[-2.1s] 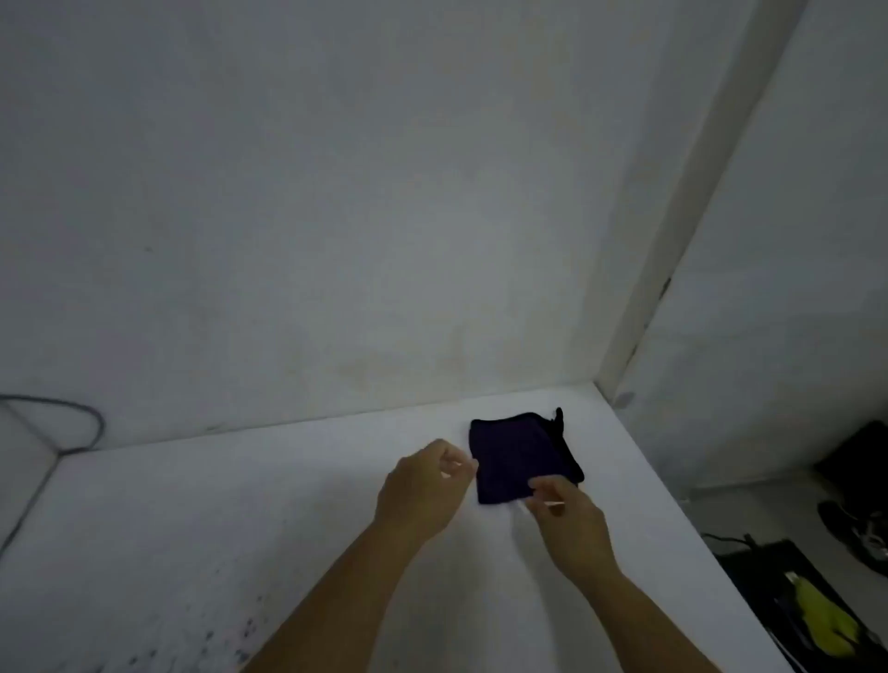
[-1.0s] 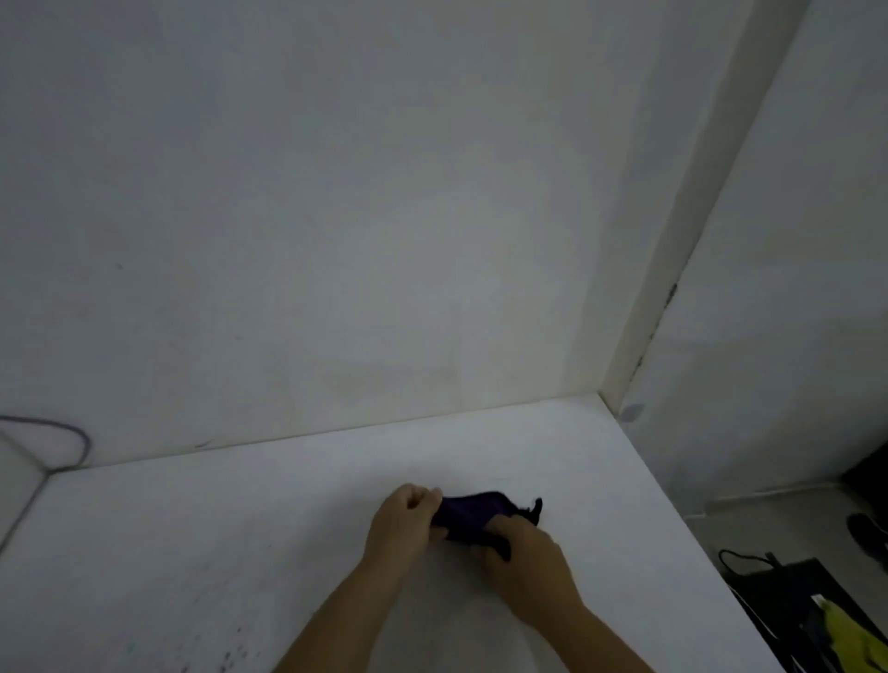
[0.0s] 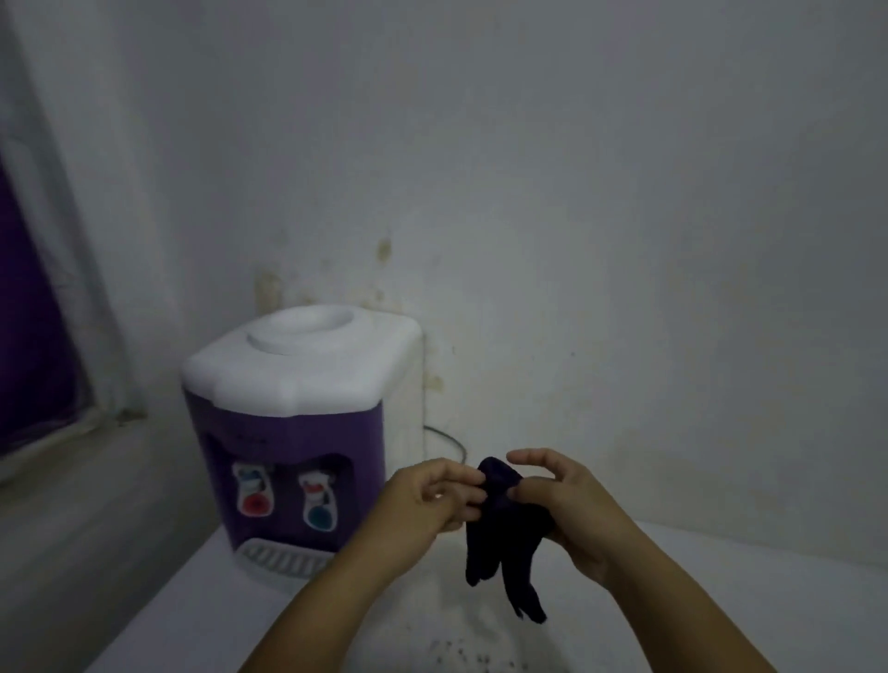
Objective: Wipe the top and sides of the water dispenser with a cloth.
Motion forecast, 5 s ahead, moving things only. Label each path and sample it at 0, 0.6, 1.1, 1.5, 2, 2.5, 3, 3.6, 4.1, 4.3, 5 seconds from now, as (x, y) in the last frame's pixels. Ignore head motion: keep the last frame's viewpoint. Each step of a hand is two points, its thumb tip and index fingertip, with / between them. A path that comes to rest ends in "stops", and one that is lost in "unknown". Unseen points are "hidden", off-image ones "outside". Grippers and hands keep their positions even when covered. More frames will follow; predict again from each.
dark purple cloth: (505, 534) (361, 433) (303, 360) (319, 347) (283, 368) (376, 353) (387, 344) (318, 341) (406, 325) (379, 320) (293, 367)
left hand: (471, 490)/(484, 476) (364, 386)/(358, 384) (252, 360)/(255, 346) (239, 344)/(251, 349) (257, 341)/(261, 334) (291, 321)/(296, 329) (282, 321)/(290, 326) (270, 311)/(275, 304) (261, 310)/(273, 309) (259, 311)/(271, 309) (239, 325)/(241, 323)
right hand: (509, 494)/(504, 462) (367, 393)/(353, 393) (289, 376)/(284, 347) (299, 337)/(315, 332) (261, 363)/(284, 354) (347, 329)/(368, 332) (360, 312)/(386, 320) (299, 329)/(313, 319) (388, 307)/(398, 318) (356, 303)/(368, 305) (285, 368)/(295, 357)

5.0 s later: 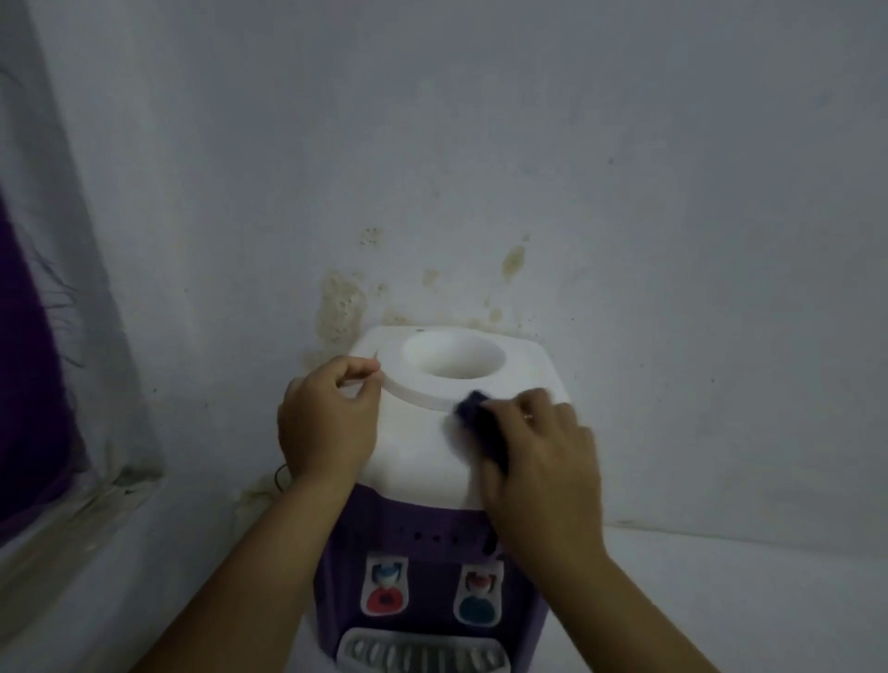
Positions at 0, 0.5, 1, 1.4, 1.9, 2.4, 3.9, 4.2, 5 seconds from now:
dark purple cloth: (484, 432) (454, 458) (392, 437) (385, 416) (384, 391) (389, 333) (517, 367) (481, 342) (400, 426)
left hand: (376, 368)/(379, 366) (360, 375)/(362, 390) (380, 398)/(373, 373) (393, 407)/(378, 366) (374, 371)/(383, 347) (390, 321)/(394, 326) (520, 347)/(530, 343) (481, 323)/(476, 330) (388, 396)/(383, 386)
right hand: (486, 437)/(491, 418) (420, 385)/(423, 397) (459, 374)/(444, 373) (463, 373)/(444, 371) (467, 373)/(470, 369) (506, 361)/(503, 343) (568, 383)/(558, 354) (566, 378)/(551, 361) (563, 379)/(544, 371)

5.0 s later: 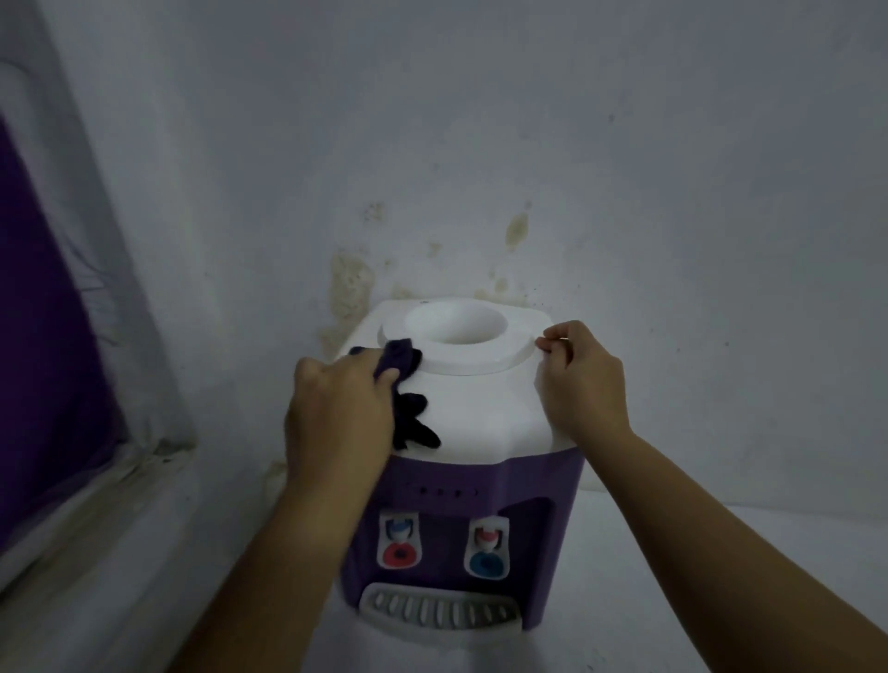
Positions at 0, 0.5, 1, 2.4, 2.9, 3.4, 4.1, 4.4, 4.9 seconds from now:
dark purple cloth: (400, 389) (458, 379) (510, 436) (574, 475) (569, 475) (505, 546) (551, 526) (542, 551) (536, 602)
left hand: (387, 360)/(383, 352) (479, 378)/(463, 348) (461, 376)/(470, 356) (486, 388)/(480, 376) stops
right hand: (562, 342)/(544, 336) (551, 344)/(538, 339) (519, 405)/(516, 374) (595, 456)/(596, 442) (570, 471)/(584, 459) (512, 514)/(515, 503) (564, 500)/(572, 495) (571, 511)/(573, 509) (570, 556)/(567, 552)

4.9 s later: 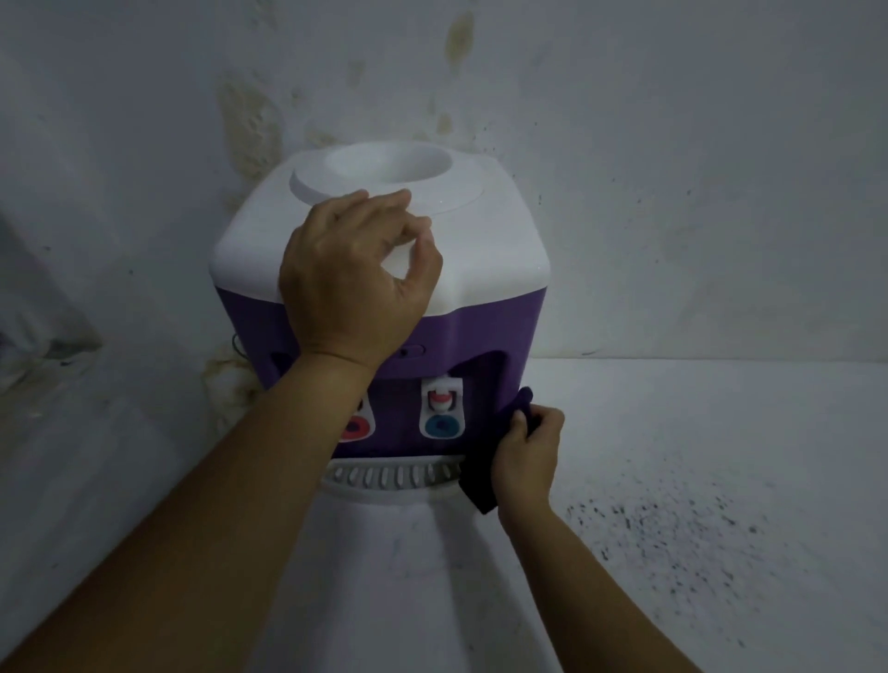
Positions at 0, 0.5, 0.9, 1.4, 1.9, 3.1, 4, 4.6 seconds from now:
dark purple cloth: (491, 455) (459, 516) (333, 442) (260, 368) (256, 375) (289, 433) (319, 461) (369, 502)
left hand: (424, 225)/(419, 223) (368, 243)/(372, 259) (337, 409)/(324, 387) (242, 353)/(210, 328) (214, 337)/(200, 325) (243, 402)/(239, 402) (279, 442)/(255, 440) (345, 457)/(330, 467)
right hand: (525, 411)/(522, 408) (458, 458)/(469, 460) (328, 386)/(325, 365) (349, 293)/(367, 245) (345, 292)/(366, 246) (344, 292)/(365, 243) (343, 292)/(364, 243) (364, 347)/(366, 292)

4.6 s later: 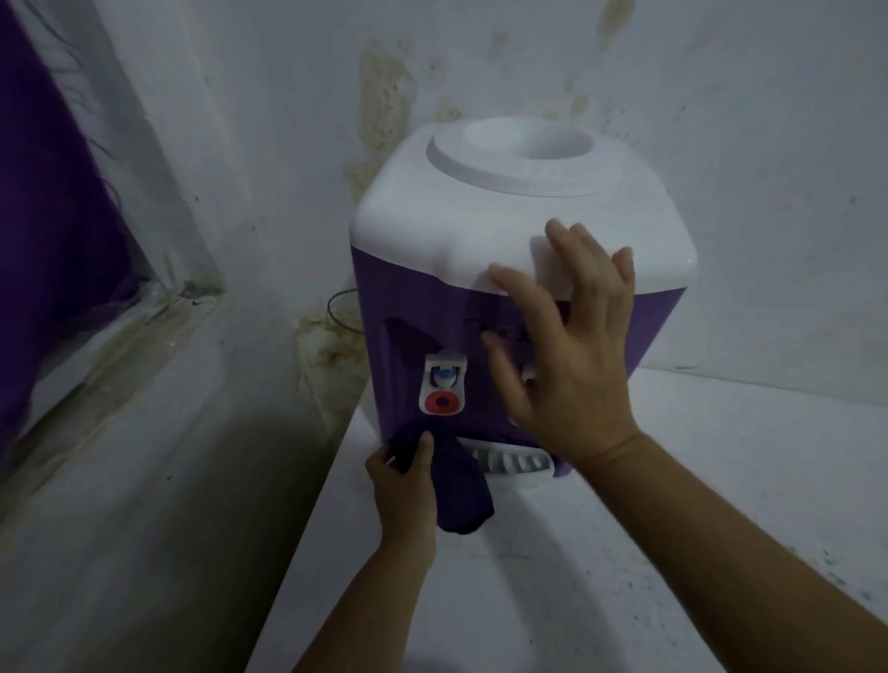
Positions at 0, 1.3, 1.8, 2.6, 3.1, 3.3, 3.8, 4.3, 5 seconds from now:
dark purple cloth: (450, 477) (536, 359) (552, 349) (649, 299) (648, 354) (653, 356) (675, 324) (635, 393) (668, 342)
left hand: (434, 429)/(414, 436) (490, 221)/(497, 196) (484, 221)/(495, 196) (543, 219)/(527, 236) (540, 220)/(523, 235) (538, 218)/(521, 234) (548, 216)/(549, 213) (548, 216)/(548, 206) (541, 217)/(544, 204)
right hand: (491, 323)/(507, 267) (531, 377)/(533, 347) (556, 369)/(560, 333) (645, 314)/(668, 294) (655, 340)/(670, 331) (663, 333)/(672, 328) (693, 298)/(693, 298) (634, 366)/(650, 359) (687, 317)/(687, 309)

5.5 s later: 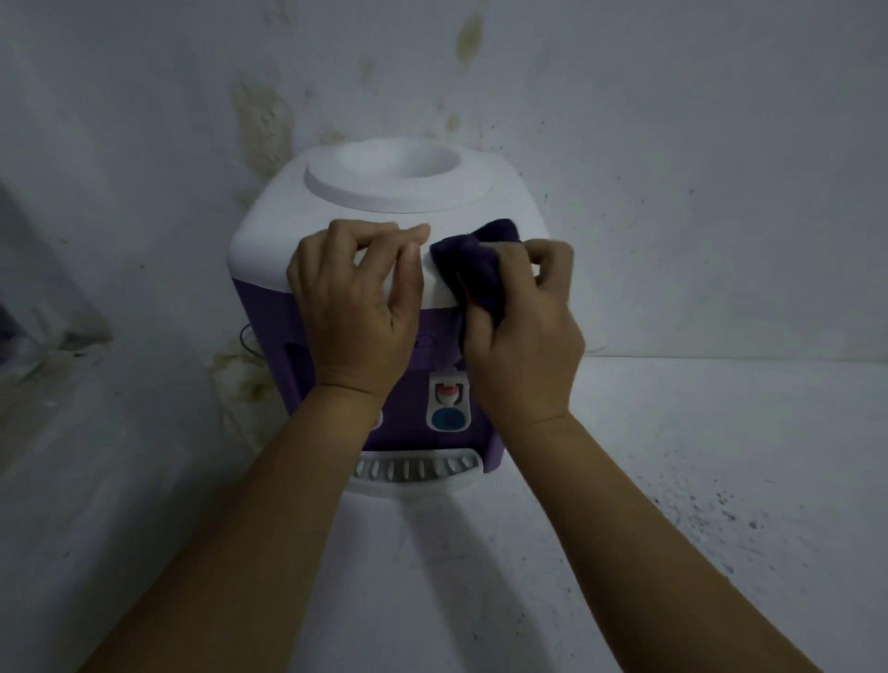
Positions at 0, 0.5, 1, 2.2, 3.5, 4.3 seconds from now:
dark purple cloth: (476, 271) (429, 247) (472, 229) (538, 246) (523, 389) (463, 507)
left hand: (406, 236)/(416, 225) (298, 220)/(325, 204) (288, 223)/(319, 201) (375, 225)/(390, 220) (391, 294)/(328, 247) (439, 487)/(457, 475)
right hand: (475, 288)/(480, 254) (419, 223)/(432, 224) (465, 183)/(480, 208) (552, 211)/(555, 204) (514, 382)/(524, 369) (462, 458)/(450, 466)

